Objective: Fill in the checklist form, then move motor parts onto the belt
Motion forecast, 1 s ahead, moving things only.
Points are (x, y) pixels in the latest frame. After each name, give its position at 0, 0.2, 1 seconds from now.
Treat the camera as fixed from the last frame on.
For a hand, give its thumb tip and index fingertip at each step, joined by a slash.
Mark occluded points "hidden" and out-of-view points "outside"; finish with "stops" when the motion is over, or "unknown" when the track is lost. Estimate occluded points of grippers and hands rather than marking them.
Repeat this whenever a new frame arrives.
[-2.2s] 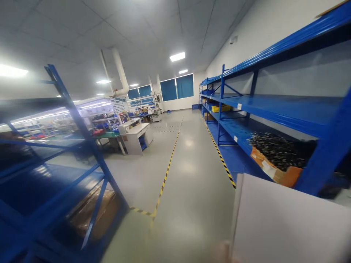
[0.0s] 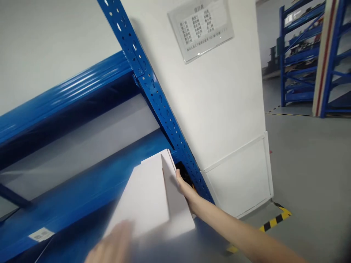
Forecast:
stack of white paper sheets: (149, 203) (155, 199) (128, 181)
right hand: (178, 169)/(169, 179) (177, 170)/(166, 179) (138, 180)/(140, 176)

